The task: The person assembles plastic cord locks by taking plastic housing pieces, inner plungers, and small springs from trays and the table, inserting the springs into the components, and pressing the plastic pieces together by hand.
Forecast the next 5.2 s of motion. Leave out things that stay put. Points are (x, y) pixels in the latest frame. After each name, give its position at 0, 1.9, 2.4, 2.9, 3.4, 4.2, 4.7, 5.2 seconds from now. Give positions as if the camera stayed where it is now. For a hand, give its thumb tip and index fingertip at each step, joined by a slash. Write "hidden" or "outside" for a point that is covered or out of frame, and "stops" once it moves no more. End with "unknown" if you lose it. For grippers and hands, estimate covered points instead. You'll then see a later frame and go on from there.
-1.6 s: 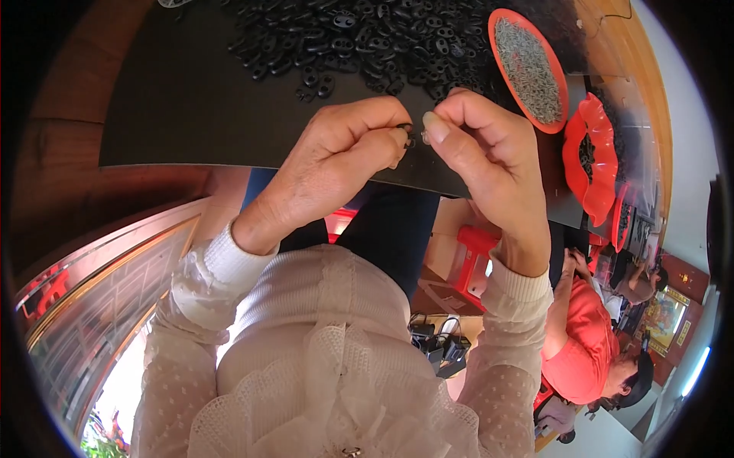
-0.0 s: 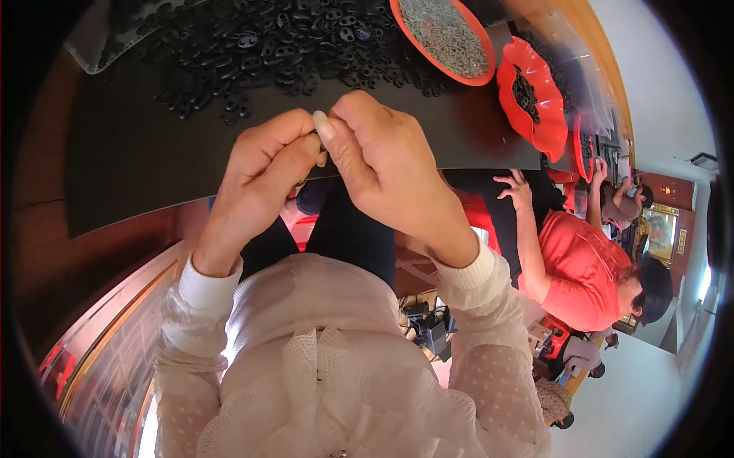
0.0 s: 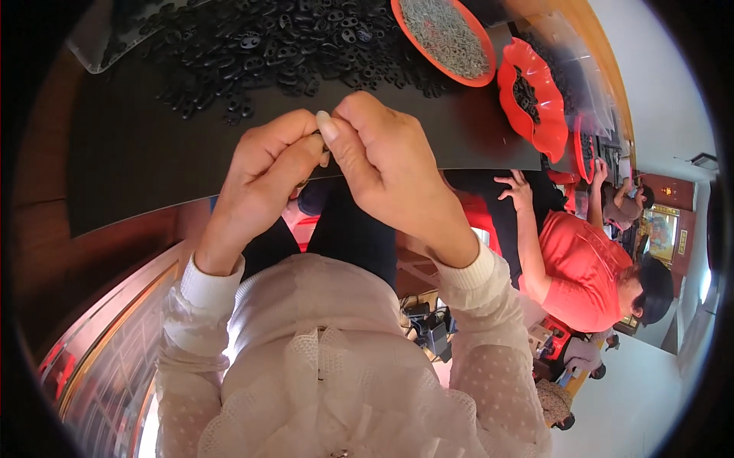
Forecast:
black plastic cord lock plunger: hidden (302, 146) (309, 147) (311, 151) (312, 149) (326, 141) (326, 153) (325, 148)
small metal spring: hidden (313, 141) (321, 143) (323, 147) (324, 145) (332, 147) (338, 149) (339, 142)
left hand: (318, 140)/(319, 159) (294, 144)/(305, 152) (299, 146)/(308, 159) (300, 151)/(307, 162) (303, 147)/(311, 160) (317, 141)/(320, 154) (317, 156)/(316, 165) (315, 150)/(319, 163)
right hand: (321, 128)/(342, 132) (506, 143)/(511, 144) (450, 121)/(456, 119) (496, 143)/(504, 130) (400, 157)/(427, 115) (337, 141)/(344, 134) (397, 98)/(399, 93) (368, 54)/(360, 45)

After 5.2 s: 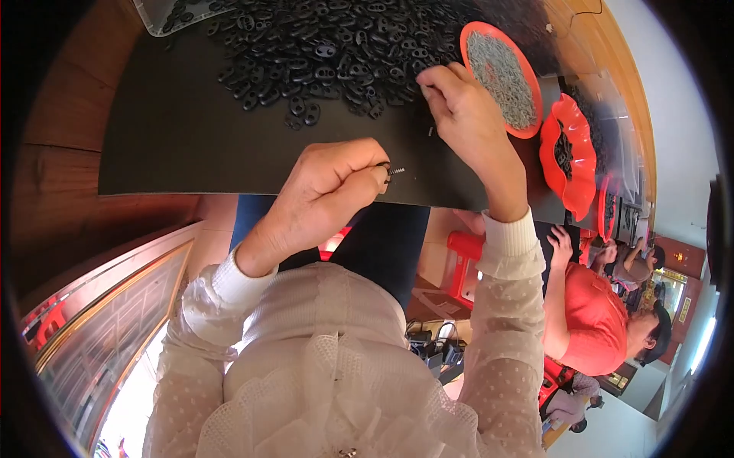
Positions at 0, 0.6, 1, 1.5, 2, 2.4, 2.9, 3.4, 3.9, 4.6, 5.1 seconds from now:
black plastic cord lock plunger: (384, 173) (386, 172) (384, 159) (384, 157) (384, 164) (387, 165) (388, 160) (393, 156) (394, 154) (394, 159) hidden
small metal spring: (398, 171) (398, 170) (397, 156) (397, 154) (395, 161) (398, 164) (399, 158) (398, 155) hidden hidden hidden
black oval cord lock housing: hidden hidden hidden (424, 101) (424, 131) (420, 153) (412, 153) (406, 149) (405, 149) (403, 151) (394, 177)
left hand: (375, 173)/(375, 185) (373, 172)/(376, 185) (376, 160)/(379, 175) (377, 157)/(382, 175) (377, 167)/(380, 179) (380, 170)/(378, 181) (380, 159)/(380, 179) (388, 155)/(387, 173) (392, 157)/(391, 175) (382, 160)/(390, 169) (391, 157)/(375, 185)
right hand: (433, 88)/(428, 78) (415, 94)/(423, 90) (411, 87)/(420, 79) (420, 100)/(424, 104) (431, 124)/(411, 112) (427, 147)/(411, 136) (418, 149)/(403, 136) (413, 146)/(410, 138) (414, 143)/(409, 139) (381, 181)/(408, 139) (385, 197)/(404, 158)

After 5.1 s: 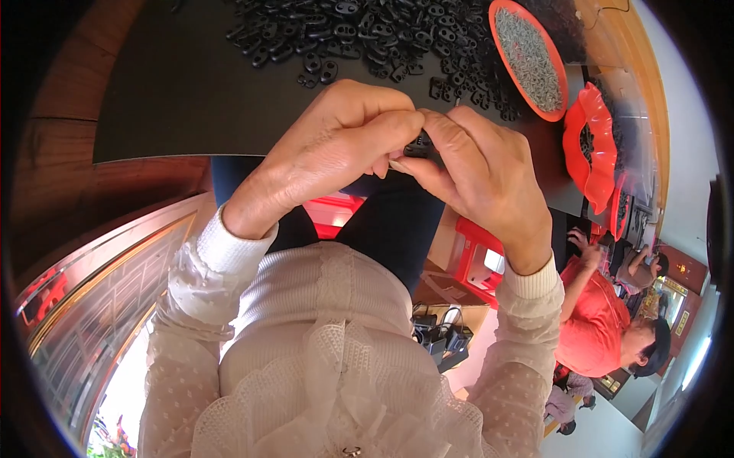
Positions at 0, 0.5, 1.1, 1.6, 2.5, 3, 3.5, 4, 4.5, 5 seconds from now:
black oval cord lock housing: (417, 144) (417, 151) (410, 155) (411, 164) (476, 141) (584, 139) hidden hidden hidden hidden
left hand: (416, 121)/(395, 152) (411, 138)/(385, 161) (398, 150)/(372, 150) (390, 151)/(364, 164) (397, 148)/(363, 168) (399, 144)/(360, 168) (398, 151)/(365, 159) (398, 152)/(365, 165) (397, 149)/(362, 170) (401, 157)/(367, 159)
right hand: (405, 166)/(429, 123) (404, 171)/(426, 137) (387, 176)/(433, 152) (386, 187)/(423, 156) (486, 152)/(493, 148) (590, 140)/(584, 135) (450, 67)/(445, 53) (461, 80)/(459, 68) (479, 85)/(476, 75) (454, 107)/(460, 101)

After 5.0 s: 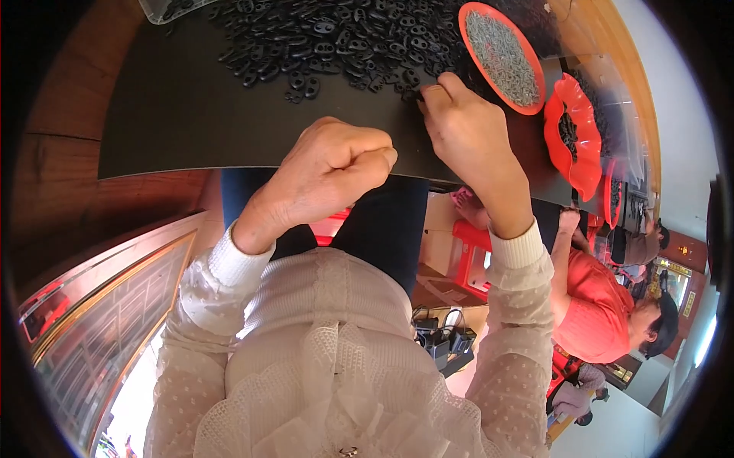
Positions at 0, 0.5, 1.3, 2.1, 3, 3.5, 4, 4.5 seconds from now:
black plastic cord lock plunger: (420, 100) (413, 110) (396, 137) (384, 147) (389, 144) (388, 148) (379, 138) (363, 134)
small metal spring: (433, 106) (433, 106) (433, 106) (433, 106) (433, 106) (435, 106) (417, 125) (368, 134)
left hand: (382, 161)/(350, 165) (390, 131)/(375, 162) (380, 117)/(361, 156) (385, 144)/(372, 157) (380, 145)/(382, 154) (379, 145)/(374, 157) (375, 141)/(378, 150) (340, 127)/(368, 126)
right hand: (432, 111)/(437, 104) (427, 106)/(430, 96) (399, 128)/(389, 102) (397, 141)/(400, 141) (399, 146)/(411, 144) (445, 107)/(451, 102) (426, 129)/(432, 121) (391, 140)/(404, 133)

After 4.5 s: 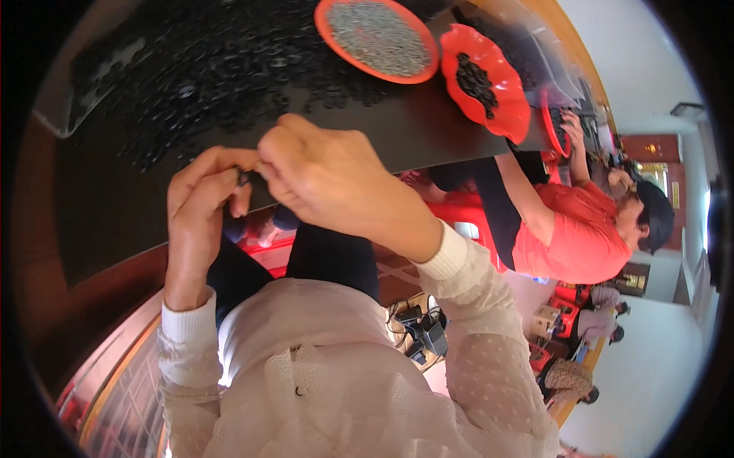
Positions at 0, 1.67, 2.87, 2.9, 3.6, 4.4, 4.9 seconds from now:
black plastic cord lock plunger: (241, 176) (261, 166) (271, 173) (272, 174) (276, 185) (274, 187) (260, 186)
small metal spring: (253, 171) (273, 158) (265, 168) (266, 168) (277, 178) (276, 179) (261, 173)
left hand: (227, 175)/(254, 162) (256, 169)/(263, 175) (262, 175)/(259, 192) (262, 176)/(259, 192) (268, 188)/(267, 199) (265, 192)/(261, 198) (248, 184)/(256, 192)
right hand: (277, 166)/(283, 156) (277, 152)/(284, 153) (271, 163)/(287, 160) (272, 164)/(287, 160) (298, 146)/(299, 141) (293, 99)/(306, 93) (267, 162)/(267, 166)

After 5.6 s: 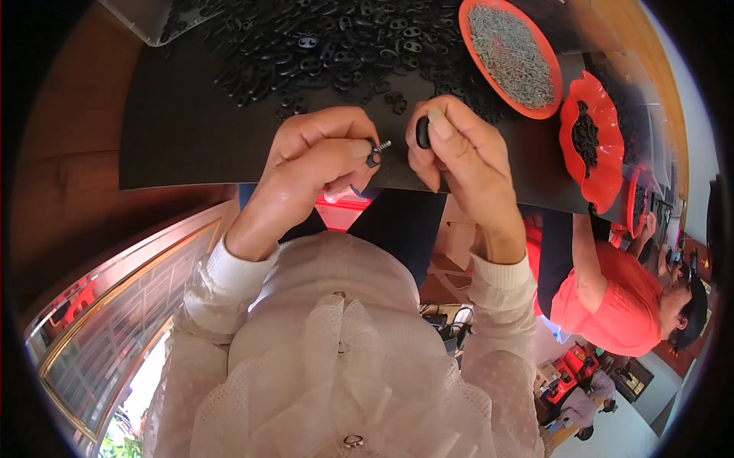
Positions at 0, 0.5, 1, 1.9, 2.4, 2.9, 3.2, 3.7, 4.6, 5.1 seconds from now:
small metal spring: (384, 145) (391, 161) (387, 158) (389, 148) hidden hidden hidden hidden hidden hidden
black oval cord lock housing: (423, 133) (410, 156) (398, 151) (398, 147) (394, 151) (382, 140) (384, 156) (391, 159) (387, 172) (391, 169)
left hand: (361, 145)/(368, 160) (367, 164)/(362, 180) (365, 160)/(364, 173) (368, 157)/(370, 168) (374, 162)/(374, 173) (358, 139)/(370, 150) (365, 130)/(372, 156) (376, 149)/(369, 171) (371, 167)/(353, 170) (370, 165)/(350, 177)
right hand: (431, 115)/(417, 142) (410, 138)/(420, 160) (392, 136)/(412, 153) (393, 133)/(417, 149) (389, 137)/(419, 148) (363, 160)/(396, 141) (371, 180)/(403, 156) (378, 180)/(405, 152) (372, 190)/(404, 175) (379, 191)/(400, 154)

